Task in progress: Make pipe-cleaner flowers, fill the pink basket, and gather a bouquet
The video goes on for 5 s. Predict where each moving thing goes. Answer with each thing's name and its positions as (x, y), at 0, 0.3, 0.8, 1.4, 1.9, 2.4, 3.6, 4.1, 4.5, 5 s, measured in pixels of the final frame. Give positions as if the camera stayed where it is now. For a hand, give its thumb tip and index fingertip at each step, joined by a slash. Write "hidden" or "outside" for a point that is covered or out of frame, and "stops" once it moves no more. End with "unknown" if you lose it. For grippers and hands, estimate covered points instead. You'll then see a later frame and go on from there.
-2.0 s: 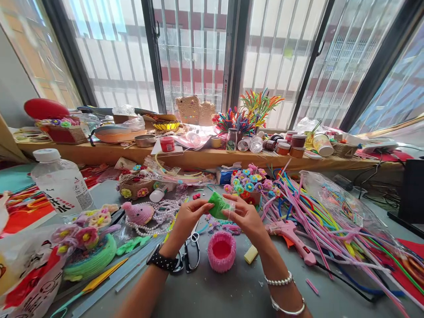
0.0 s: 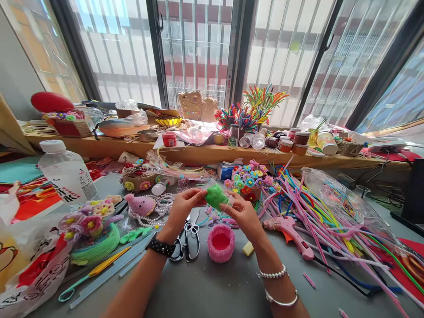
green clay lump: (216, 196) (217, 197) (221, 197) (235, 192) (235, 192) (222, 203) (225, 207) (223, 205) (224, 212) (223, 219)
small clear plastic bag: (213, 192) (209, 190) (206, 187) (182, 176) (188, 177) (192, 174) stops
left hand: (207, 193)/(207, 195) (199, 189)/(200, 191) (197, 188)/(198, 189) (177, 183)/(168, 176) (190, 190)/(183, 178) (220, 204)/(221, 203) (226, 215)/(225, 218) (229, 213)/(229, 219) (228, 221)/(227, 226) (228, 220)/(227, 225)
right hand: (222, 206)/(217, 204) (225, 205)/(220, 203) (226, 200)/(225, 206) (241, 193)/(239, 197) (240, 194)/(238, 197) (225, 207)/(224, 211) (228, 200)/(232, 206) (228, 200)/(230, 203) (225, 208)/(223, 207) (225, 214)/(222, 210)

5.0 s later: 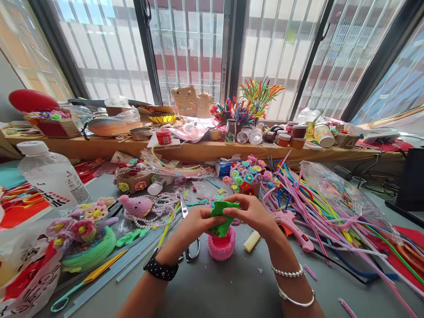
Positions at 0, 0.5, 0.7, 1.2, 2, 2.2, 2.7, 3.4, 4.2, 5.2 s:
green clay lump: (222, 216) (225, 206) (216, 202) (218, 201) (224, 213) (223, 224) (220, 208) (218, 207) (223, 206) (217, 209)
pink pipe-cleaner basket: (221, 244) (221, 244) (221, 244) (221, 244) (221, 244) (219, 242) (217, 214) (217, 205) (224, 205) (216, 209)
left hand: (227, 217)/(226, 222) (222, 207)/(225, 210) (209, 194)/(221, 199) (215, 199)/(216, 195) (220, 230)/(216, 194) (219, 265)/(223, 204) (223, 223)/(222, 197) (216, 216)/(221, 194) (229, 225)/(223, 190) (215, 207)/(214, 197)
right hand: (224, 211)/(220, 207) (228, 202)/(224, 198) (220, 209)/(215, 193) (221, 205)/(220, 196) (227, 208)/(227, 207) (224, 220)/(224, 215) (224, 204)/(224, 202) (222, 203)/(216, 198) (223, 197)/(227, 188) (222, 206)/(222, 195)

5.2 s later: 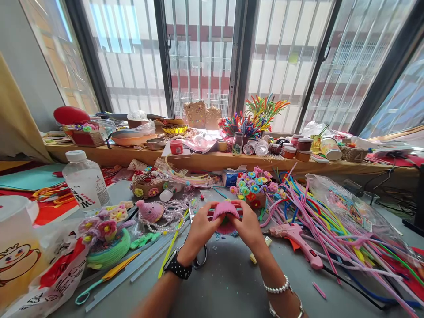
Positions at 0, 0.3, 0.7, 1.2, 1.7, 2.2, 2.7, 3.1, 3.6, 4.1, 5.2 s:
green clay lump: (225, 217) (223, 224) (229, 217) (236, 223) (236, 218) (221, 208) (217, 214) (221, 216) (223, 225) (221, 225) (217, 227)
pink pipe-cleaner basket: (225, 216) (223, 221) (229, 217) (236, 221) (234, 217) (221, 209) (218, 214) (220, 215) (223, 225) (220, 224) (216, 225)
pale yellow lighter: (260, 250) (260, 250) (260, 250) (260, 250) (260, 250) (260, 250) (252, 239) (246, 199) (236, 213) (228, 219) (217, 224)
left hand: (224, 214)/(223, 205) (219, 218)/(221, 210) (233, 227)/(226, 204) (232, 231)/(230, 204) (235, 232)/(235, 202) (217, 210)/(227, 201) (201, 197)/(228, 203) (210, 200)/(225, 198) (219, 204)/(226, 210) (215, 205)/(223, 205) (210, 200)/(222, 208)
right hand: (230, 214)/(230, 204) (230, 219)/(226, 207) (233, 213)/(231, 205) (230, 222)/(233, 204) (230, 212)/(231, 207) (260, 225)/(251, 221) (256, 245)/(253, 242) (250, 205)/(247, 201) (239, 218)/(240, 215) (234, 220)/(238, 228) (230, 218)/(233, 225)

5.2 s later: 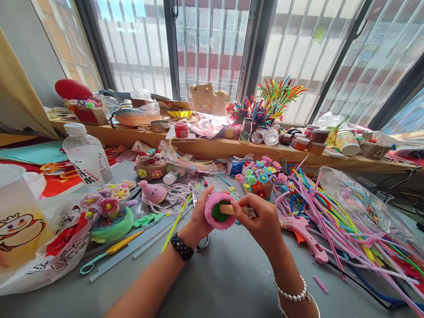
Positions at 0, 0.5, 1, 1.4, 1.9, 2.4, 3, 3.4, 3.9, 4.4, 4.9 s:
green clay lump: (220, 212) (215, 211) (214, 206) (216, 203) (216, 204) (216, 206) (220, 209) (214, 205) (216, 206) (214, 201) (218, 205)
pink pipe-cleaner basket: (220, 210) (215, 210) (215, 206) (216, 206) (216, 205) (216, 204) (218, 205) (215, 203) (216, 206) (213, 200) (215, 203)
pale yellow lighter: (235, 210) (227, 213) (241, 201) (227, 208) (223, 207) (229, 205) (230, 210) (230, 204) (227, 209) (243, 203) (231, 208)
left hand: (215, 185)/(226, 194) (215, 188)/(223, 193) (214, 190)/(219, 193) (216, 192)/(219, 196) (213, 190)/(218, 195) (214, 188)/(220, 193) (215, 191)/(221, 191) (212, 188)/(216, 191) (212, 187)/(221, 191) (206, 184)/(212, 186) (208, 187)/(217, 186)
right hand: (235, 204)/(238, 212) (226, 208)/(229, 216) (244, 194)/(244, 206) (220, 211)/(223, 208) (221, 208)/(220, 205) (226, 206)/(226, 204) (224, 205)/(222, 207) (227, 206)/(225, 205) (223, 208)/(223, 209) (238, 201)/(238, 204) (228, 204)/(227, 207)

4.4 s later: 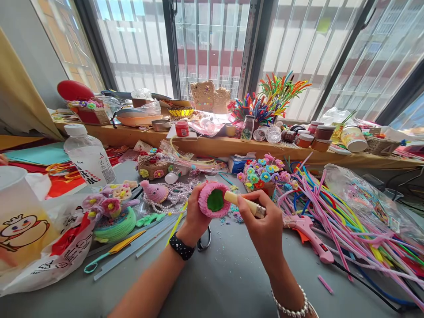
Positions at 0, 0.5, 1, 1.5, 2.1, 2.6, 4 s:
green clay lump: (215, 201) (219, 205) (214, 204) (214, 204) (214, 206) hidden (215, 214)
pink pipe-cleaner basket: (214, 200) (217, 203) (214, 202) (213, 202) (215, 205) hidden (214, 210)
pale yellow lighter: (244, 204) (232, 209) (230, 211) (231, 209) (229, 209) (234, 209) (234, 212)
left hand: (207, 184)/(213, 185) (209, 187)/(219, 186) (209, 186)/(214, 189) (209, 185)/(212, 190) (216, 191)/(221, 195) unknown
right hand: (239, 201)/(240, 204) (230, 204)/(228, 207) (225, 208)/(223, 208) (227, 208)/(225, 205) (225, 207)/(221, 202) (227, 207)/(225, 201) (223, 210)/(221, 207)

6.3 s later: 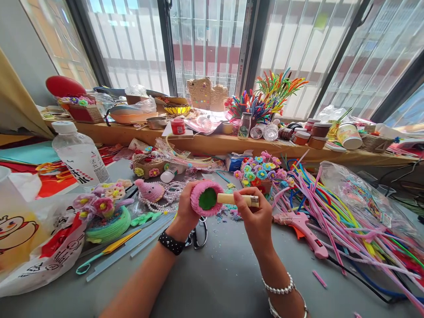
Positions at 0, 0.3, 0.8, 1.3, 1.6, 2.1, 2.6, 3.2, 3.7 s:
green clay lump: (207, 200) (211, 206) (213, 208) (217, 210) (216, 210) (213, 203) stops
pink pipe-cleaner basket: (207, 198) (210, 204) (213, 206) (216, 207) (215, 207) (211, 202) (209, 204) (210, 202) (212, 204)
pale yellow lighter: (237, 200) (226, 209) (227, 209) (230, 209) (227, 206) (237, 203) (228, 209) (225, 209) (230, 205)
left hand: (200, 182)/(211, 184) (205, 186)/(216, 187) (210, 189)/(216, 193) (212, 192)/(216, 194) (210, 189)/(216, 194) (202, 187)/(210, 187) (201, 187)/(210, 186) (204, 187)/(208, 189) (212, 190)/(215, 194)
right hand: (235, 196)/(237, 199) (219, 207)/(221, 209) (220, 206)/(220, 205) (224, 203)/(223, 203) (227, 201)/(228, 203) (231, 200)/(232, 200) (221, 205)/(222, 210) (223, 202)/(225, 209) (225, 201)/(225, 203)

